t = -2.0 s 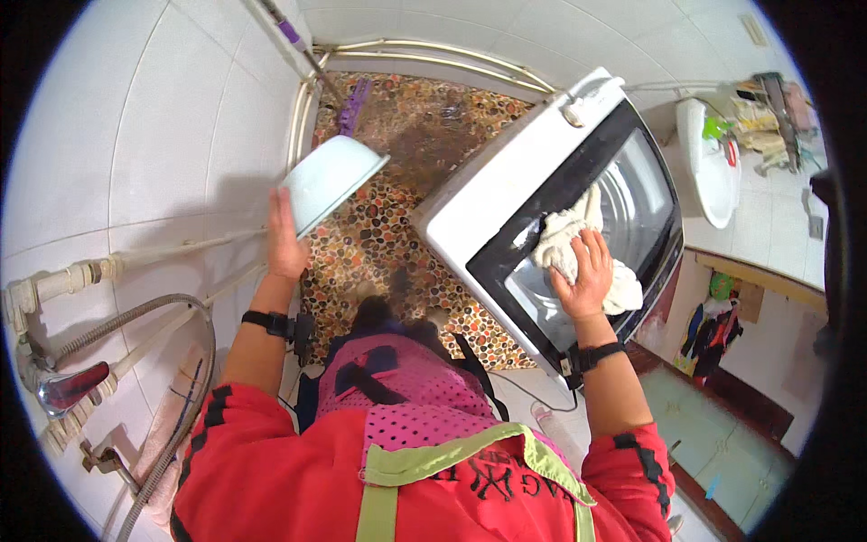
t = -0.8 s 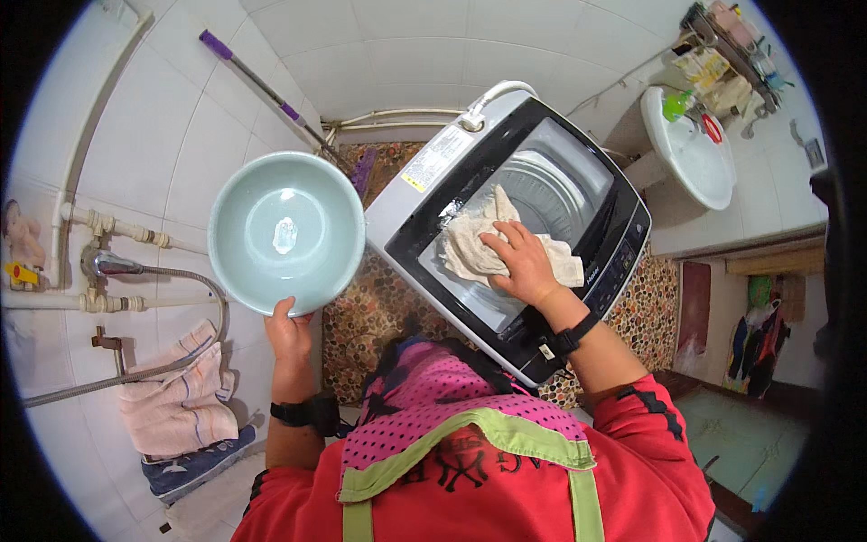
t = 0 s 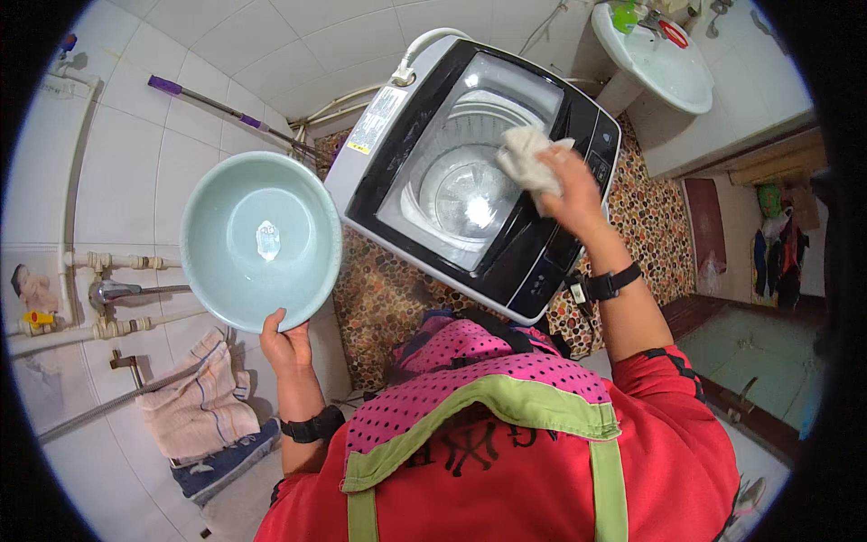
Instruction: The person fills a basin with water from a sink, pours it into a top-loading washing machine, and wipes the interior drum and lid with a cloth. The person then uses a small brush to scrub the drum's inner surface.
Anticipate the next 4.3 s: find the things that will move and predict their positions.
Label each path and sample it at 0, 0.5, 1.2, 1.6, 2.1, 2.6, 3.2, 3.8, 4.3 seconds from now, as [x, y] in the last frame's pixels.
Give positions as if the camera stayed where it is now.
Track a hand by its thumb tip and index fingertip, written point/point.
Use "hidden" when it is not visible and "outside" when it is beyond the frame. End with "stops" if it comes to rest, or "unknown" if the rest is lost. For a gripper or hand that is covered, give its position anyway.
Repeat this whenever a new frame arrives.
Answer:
light blue plastic basin: [261, 243] [517, 191] [700, 88] [658, 68] [654, 69] [601, 26] [392, 99] [465, 21] [465, 9]
off-white cleaning cloth: [530, 160] [530, 169] [531, 183] stops
left hand: [281, 307]/[268, 288] [508, 276]/[475, 245] [570, 248]/[539, 214] [566, 246]/[531, 222] [569, 237]/[530, 213] [573, 244]/[554, 203] [578, 237]/[562, 199] stops
right hand: [544, 191]/[542, 155] [595, 210]/[579, 183] [722, 105]/[720, 114] [674, 73]/[679, 77] [688, 80]/[685, 87] [661, 22]/[645, 23] [427, 26]/[427, 42] outside outside

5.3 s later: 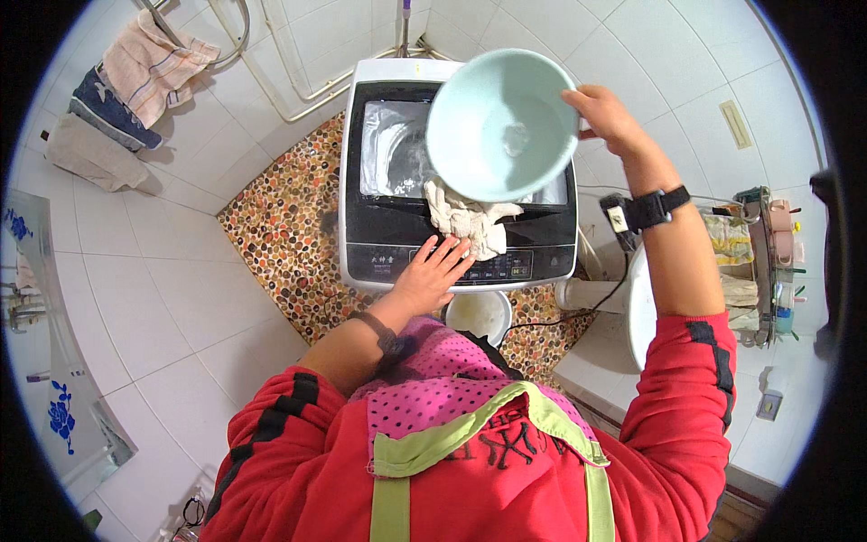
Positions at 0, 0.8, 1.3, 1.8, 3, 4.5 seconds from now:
light blue plastic basin: [503, 126] [603, 207] [530, 220] [634, 297] [635, 307] [657, 301]
off-white cleaning cloth: [470, 221] [477, 197] [216, 270] [239, 252] [417, 360] [612, 345]
left hand: [449, 295]/[472, 257] [463, 233]/[471, 200] [191, 267]/[202, 248] [168, 283]/[178, 250] [356, 403]/[363, 357] [514, 300]/[498, 286]
right hand: [564, 92]/[561, 102] [645, 195]/[647, 198] [580, 267]/[593, 266] [653, 351]/[647, 343] [640, 338]/[641, 338] [641, 317]/[631, 315]

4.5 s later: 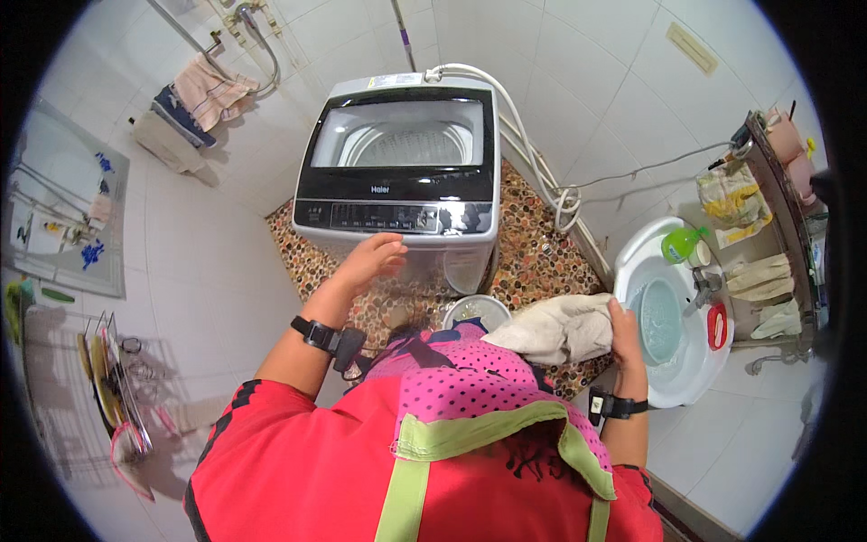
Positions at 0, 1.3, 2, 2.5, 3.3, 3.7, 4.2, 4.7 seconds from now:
off-white cleaning cloth: [558, 329] [375, 165] [343, 111] [388, 199] [458, 107] [485, 163] [327, 208] [443, 207]
left hand: [403, 242]/[405, 238] [328, 198]/[307, 188] [331, 208]/[303, 191] [292, 212]/[290, 208] [314, 207]/[306, 207] [313, 205]/[306, 204] [266, 219]/[288, 218] [293, 190]/[317, 195]
right hand: [606, 299]/[600, 303] [377, 156]/[409, 125] [333, 124]/[340, 106] [406, 221]/[391, 192] [457, 96]/[469, 83] [485, 186]/[489, 159] [324, 241]/[312, 221] [413, 230]/[442, 209]

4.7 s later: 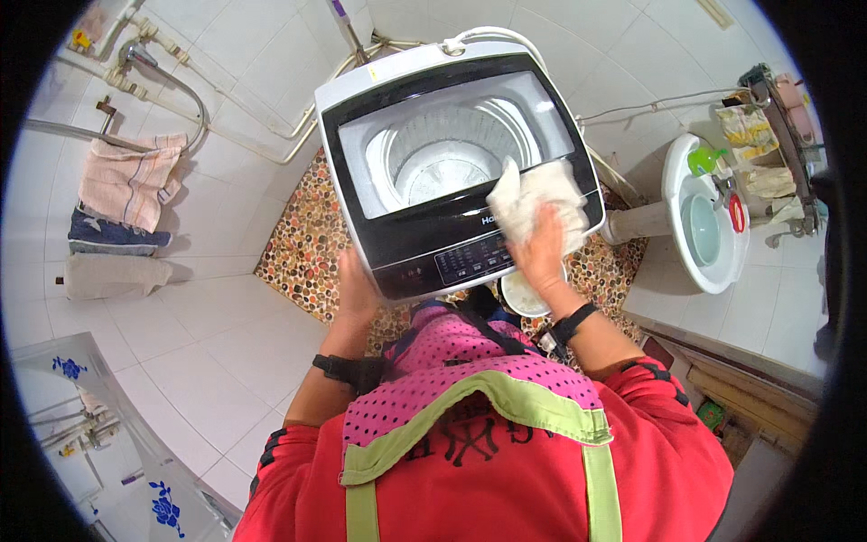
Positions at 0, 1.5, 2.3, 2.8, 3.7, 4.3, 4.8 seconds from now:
off-white cleaning cloth: [536, 203] [516, 230] [456, 208] [557, 180] [598, 172] [626, 184] [606, 127]
black-framed glass washing machine lid: [452, 152] [452, 152] [452, 152] [452, 152] [462, 111] [418, 16] [413, 31]
left hand: [332, 252]/[357, 240] [445, 246]/[440, 213] [412, 298]/[391, 246] [439, 265]/[433, 220] [449, 192]/[458, 130] outside [316, 219]/[283, 198]
right hand: [512, 238]/[535, 205] [540, 242]/[536, 219] [443, 206]/[458, 200] [583, 157]/[582, 157] [628, 137]/[603, 132] [662, 167]/[637, 157] [624, 126]/[615, 103]

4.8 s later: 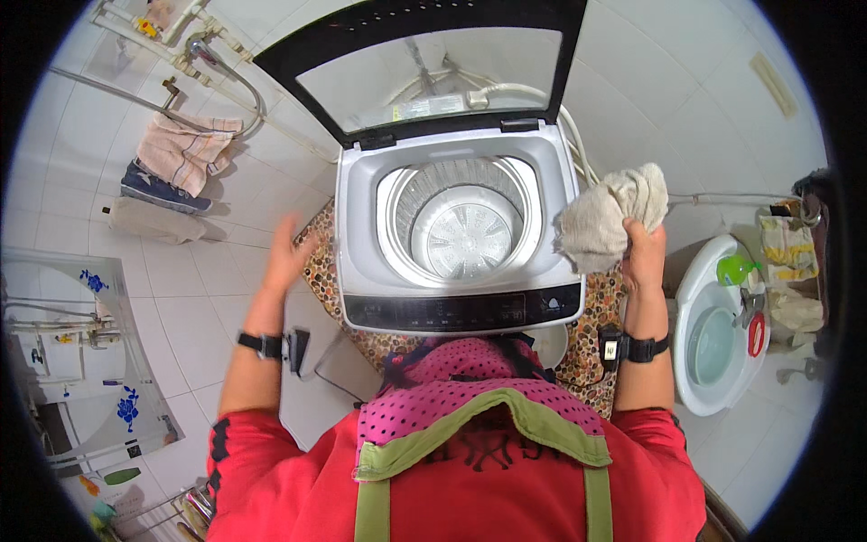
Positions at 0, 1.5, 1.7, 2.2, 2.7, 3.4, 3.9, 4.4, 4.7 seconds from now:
off-white cleaning cloth: [610, 217] [549, 173] [558, 215] [567, 259] [416, 311] [367, 289] [351, 193] [364, 190] [456, 161]
left hand: [314, 237]/[295, 211] [372, 282]/[350, 270] [375, 284]/[348, 267] [375, 283]/[348, 266] [355, 275]/[355, 261] [345, 277]/[365, 264] [345, 271]/[362, 258] [380, 275]/[362, 243] [379, 271]/[361, 241]
right hand: [628, 220]/[630, 191] [561, 175]/[560, 140] [574, 232]/[575, 194] [579, 291]/[583, 261] [419, 344]/[405, 319] [378, 296]/[358, 274] [349, 190]/[345, 168] [381, 174]/[363, 158] [489, 158]/[468, 138]

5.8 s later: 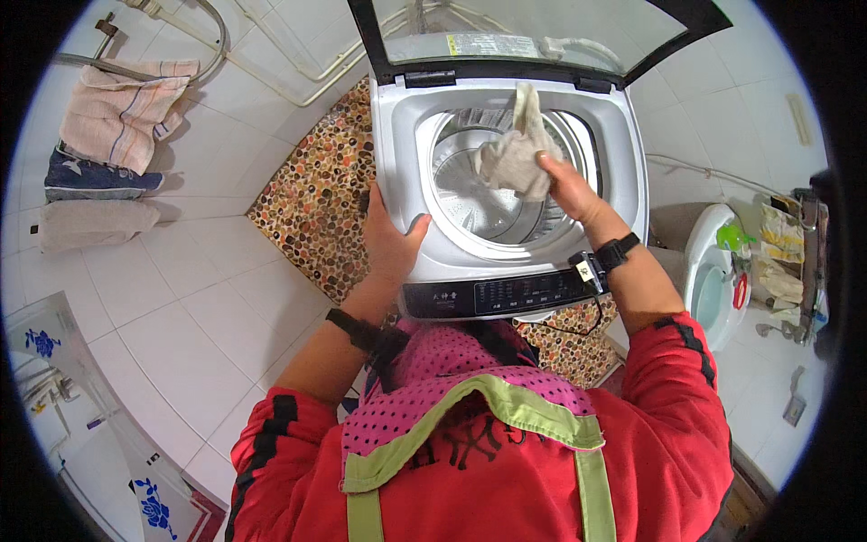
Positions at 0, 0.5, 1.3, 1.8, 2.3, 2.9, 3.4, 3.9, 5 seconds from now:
off-white cleaning cloth: [516, 153] [431, 162] [426, 150] [545, 131] [453, 244] [447, 233] [423, 184] [563, 132] [554, 135]
left hand: [426, 219]/[376, 182] [411, 228]/[364, 191] [409, 230]/[364, 198] [414, 229]/[368, 194] [413, 229]/[367, 197] [408, 231]/[362, 198] [412, 228]/[367, 192] [413, 226]/[369, 190] [484, 238]/[482, 199]
right hand: [540, 152]/[521, 158] [449, 172]/[431, 160] [432, 131]/[426, 120] [544, 122]/[554, 112] [455, 237]/[429, 240] [488, 261]/[460, 266] [427, 165]/[411, 156] [573, 148]/[582, 120] [569, 155]/[580, 121]

